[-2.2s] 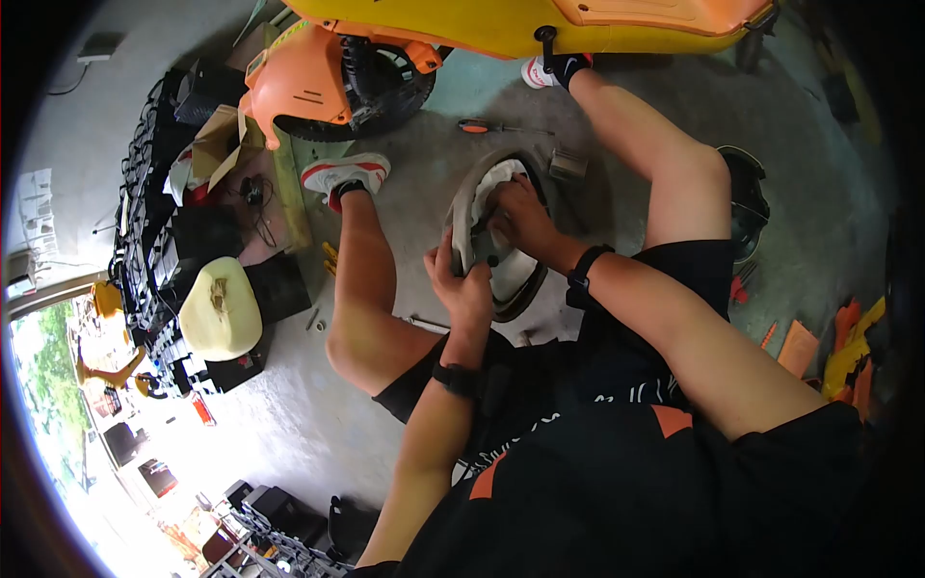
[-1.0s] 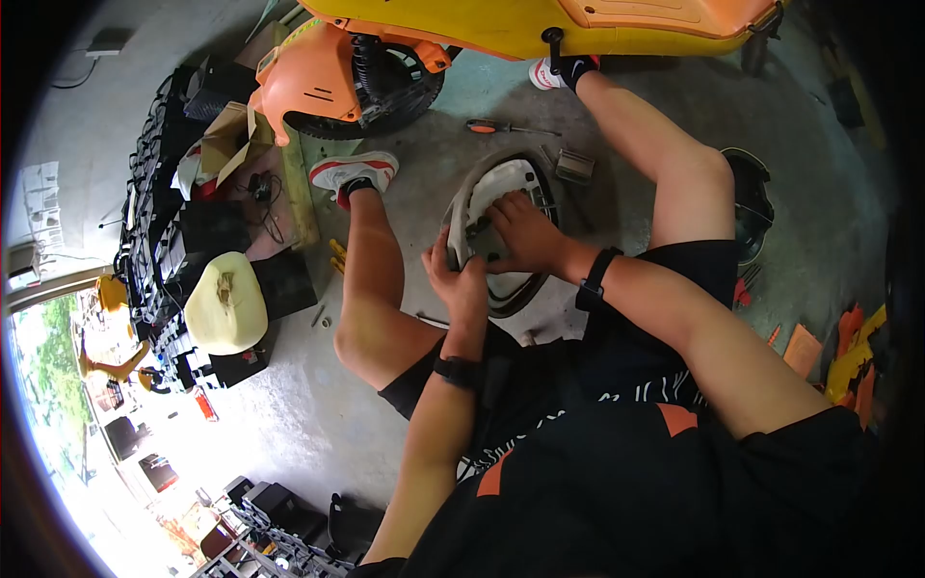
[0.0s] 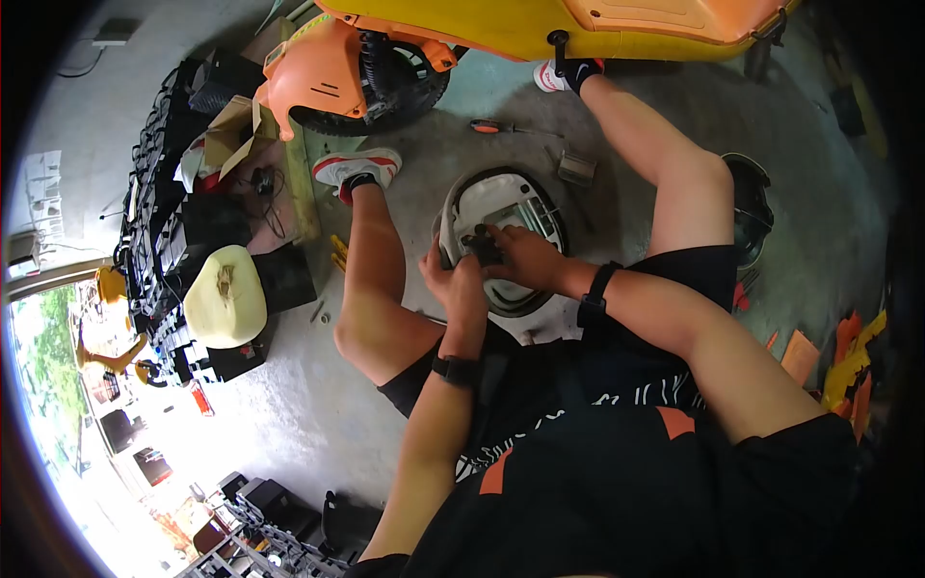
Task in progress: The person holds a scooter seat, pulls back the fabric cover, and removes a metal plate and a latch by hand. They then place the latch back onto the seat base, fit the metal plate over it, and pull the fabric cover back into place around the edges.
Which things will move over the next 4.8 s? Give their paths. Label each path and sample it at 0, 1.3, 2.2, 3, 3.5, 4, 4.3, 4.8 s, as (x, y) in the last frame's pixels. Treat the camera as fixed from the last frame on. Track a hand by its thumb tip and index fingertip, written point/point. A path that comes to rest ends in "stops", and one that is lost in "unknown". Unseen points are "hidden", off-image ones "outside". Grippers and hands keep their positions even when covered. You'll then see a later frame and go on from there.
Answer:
scooter seat with grey fabric cover: (502, 238) (478, 228) (480, 226) (479, 225) (483, 226) (468, 230) (462, 233) (461, 237)
left hand: (466, 257)/(444, 231) (467, 260)/(436, 235) (475, 260)/(444, 235) (483, 245)/(454, 232) (475, 248)/(447, 233) (452, 247)/(423, 234) (445, 245)/(417, 232) (439, 246)/(409, 230)
right hand: (487, 277)/(489, 223) (480, 269)/(500, 240) (500, 284)/(505, 279) (492, 232)/(503, 259) (487, 236)/(491, 265) (482, 272)/(482, 271) (534, 239)/(521, 231) (723, 374)/(721, 362)

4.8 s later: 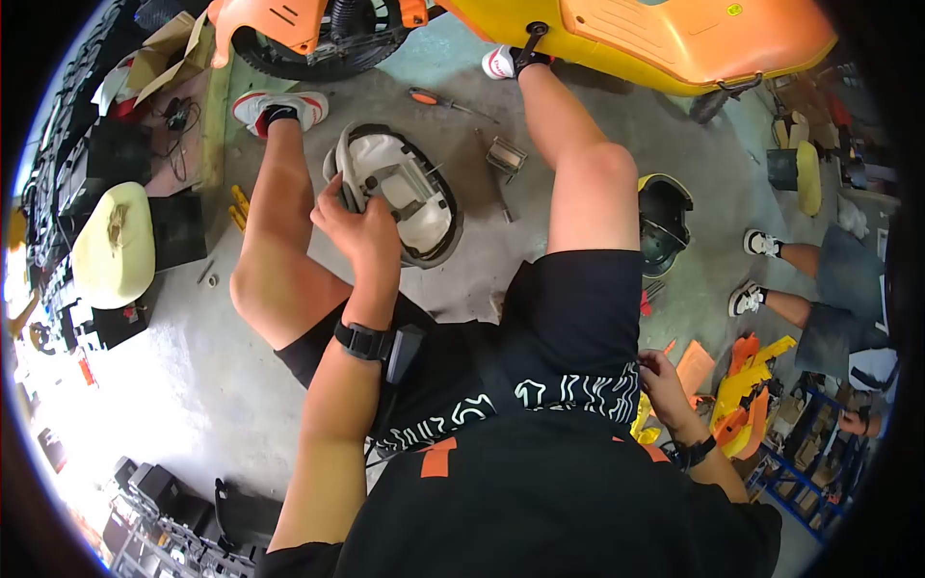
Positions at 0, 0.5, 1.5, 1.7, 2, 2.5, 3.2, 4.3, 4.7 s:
scooter seat with grey fabric cover: (395, 195) (398, 201) (427, 206) (429, 205) (433, 208) (433, 205) (404, 199) stops
dark metal socket wrench: hidden hidden (399, 235) (399, 232) (404, 234) (404, 232) hidden (376, 234) (378, 233)
left hand: (369, 201)/(337, 179) (365, 206)/(332, 185) (384, 204)/(364, 168) (384, 205)/(363, 171) (390, 205)/(369, 166) (393, 207)/(366, 170) (367, 205)/(338, 185) (356, 213)/(341, 181) (358, 214)/(349, 181)
right hand: (640, 367)/(636, 356) (626, 420)/(619, 426) (613, 415)/(613, 418) (628, 404)/(620, 406) (613, 409)/(606, 405) (639, 396)/(632, 383) (633, 394)/(619, 383) (644, 428)/(636, 424) (707, 395)/(695, 383)

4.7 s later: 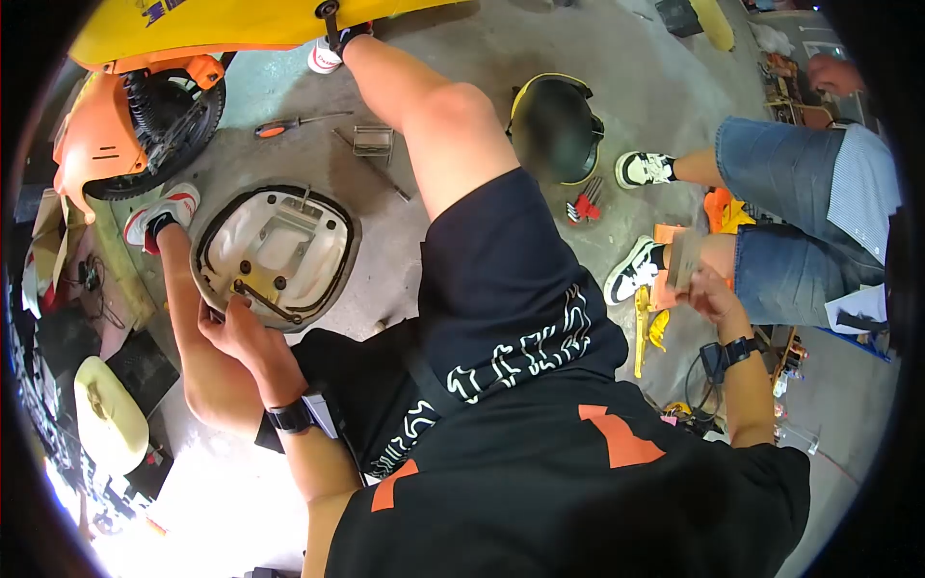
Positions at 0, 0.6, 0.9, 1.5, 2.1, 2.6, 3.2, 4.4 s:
dark metal socket wrench: (267, 302) (264, 304) (267, 304) (265, 305) (267, 305) (266, 309) (266, 307) (250, 294)
small tan box: (684, 260) (763, 200) (768, 195) hidden hidden hidden hidden hidden
left hand: (240, 297)/(219, 272) (240, 299)/(213, 273) (240, 301)/(214, 276) (241, 297)/(214, 273) (232, 299)/(209, 296) (234, 295)/(203, 286) (237, 301)/(216, 279) (225, 281)/(204, 282)
right hand: (687, 289)/(669, 279) (763, 223)/(749, 211) (769, 222)/(753, 208) (602, 344)/(601, 348) (568, 298)/(561, 274) (648, 294)/(644, 275) (681, 348)/(668, 330) (285, 328)/(270, 303)

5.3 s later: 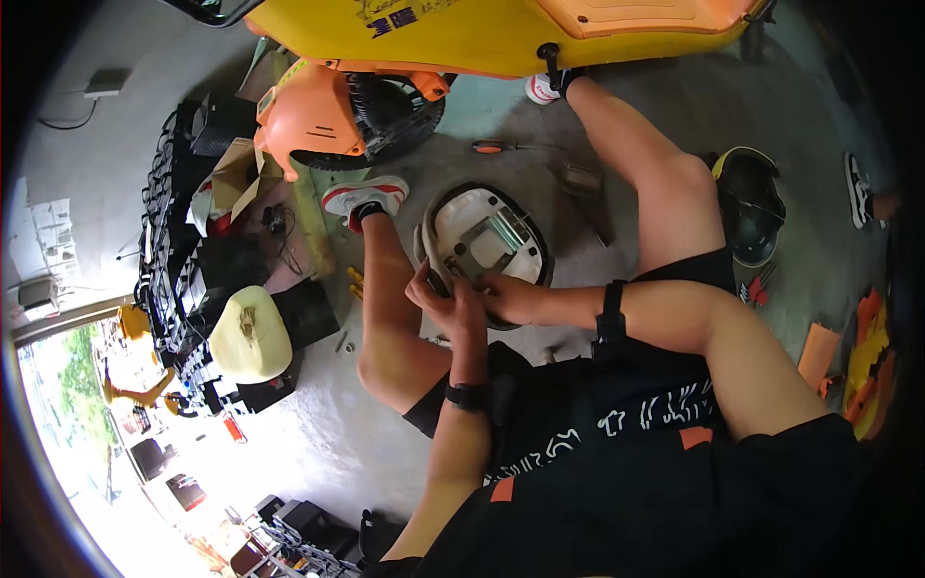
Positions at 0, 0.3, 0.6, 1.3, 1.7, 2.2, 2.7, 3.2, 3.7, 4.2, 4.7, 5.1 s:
dark metal socket wrench: (470, 279) (471, 278) (473, 276) (470, 278) (472, 238) (497, 239) hidden hidden hidden hidden hidden hidden
left hand: (455, 281)/(426, 264) (460, 284)/(429, 264) (464, 283)/(433, 260) (453, 277)/(424, 262) (447, 278)/(419, 260) (464, 287)/(445, 258) (464, 288)/(445, 257) (464, 299)/(448, 270) (461, 298)/(445, 271) (460, 298)/(442, 270) (457, 281)/(440, 263) (419, 284)/(399, 261)
right hand: (472, 298)/(475, 294) (475, 296)/(485, 294) (478, 290)/(487, 298) (475, 286)/(490, 312) (489, 249)/(498, 254) (494, 250)/(515, 245) (505, 237)/(528, 221) (493, 243)/(504, 220) (484, 242)/(494, 217) (486, 240)/(493, 218) (488, 240)/(500, 220) (495, 239)/(502, 218)

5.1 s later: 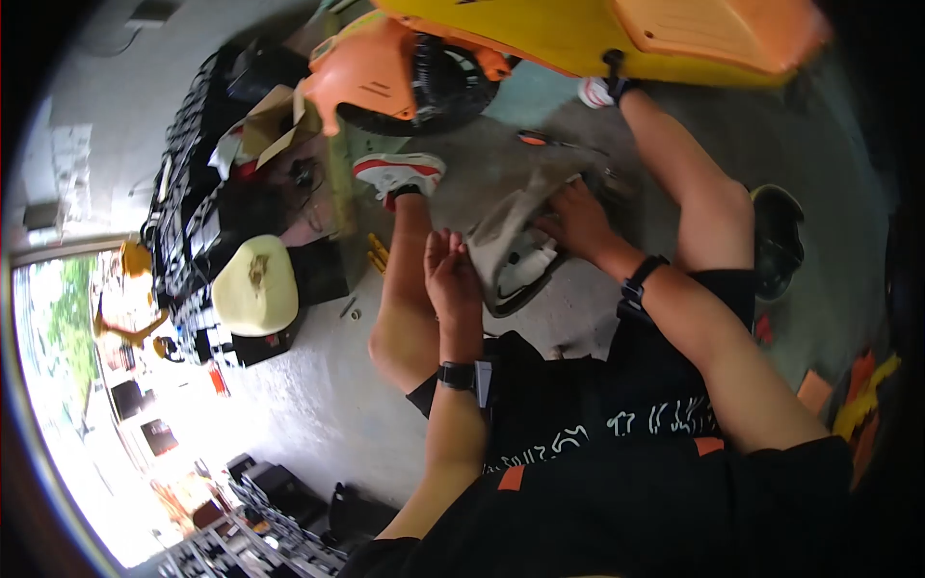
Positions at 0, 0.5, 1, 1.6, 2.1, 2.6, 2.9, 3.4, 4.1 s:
scooter seat with grey fabric cover: (520, 243) (521, 251) (530, 241) (539, 228) (524, 248) (516, 254) stops
left hand: (452, 256)/(436, 229) (447, 252)/(452, 240) (517, 252)/(494, 222) (539, 246)/(515, 224) (497, 251)/(479, 248) (480, 257)/(467, 253) stops
right hand: (537, 224)/(547, 205) (534, 240)/(530, 203) (535, 232)/(538, 207) (544, 236)/(554, 225) (524, 260)/(522, 226) (515, 294)/(513, 229) stops

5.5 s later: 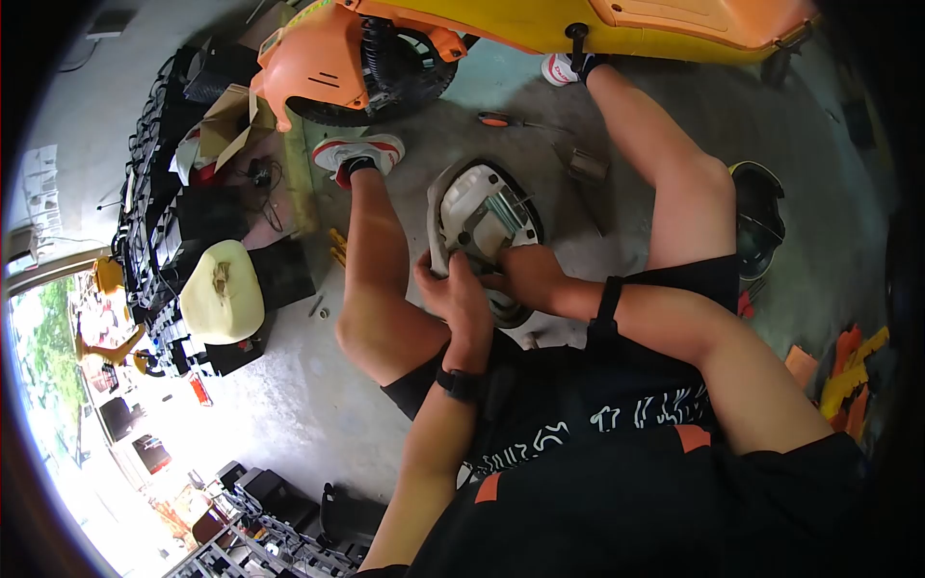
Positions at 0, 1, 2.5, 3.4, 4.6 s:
scooter seat with grey fabric cover: (484, 238) (488, 234) (481, 232) (468, 225) (477, 229)
dark metal socket wrench: (488, 269) (484, 253) (484, 290) hidden (481, 274)
left hand: (453, 253)/(436, 250) (466, 251)/(445, 250) (457, 253)/(425, 248) (459, 241)/(433, 228) (449, 245)/(429, 235)
right hand: (481, 287)/(506, 274) (490, 257)/(506, 261) (489, 338)/(478, 287) (498, 312)/(480, 273) (477, 286)/(483, 291)

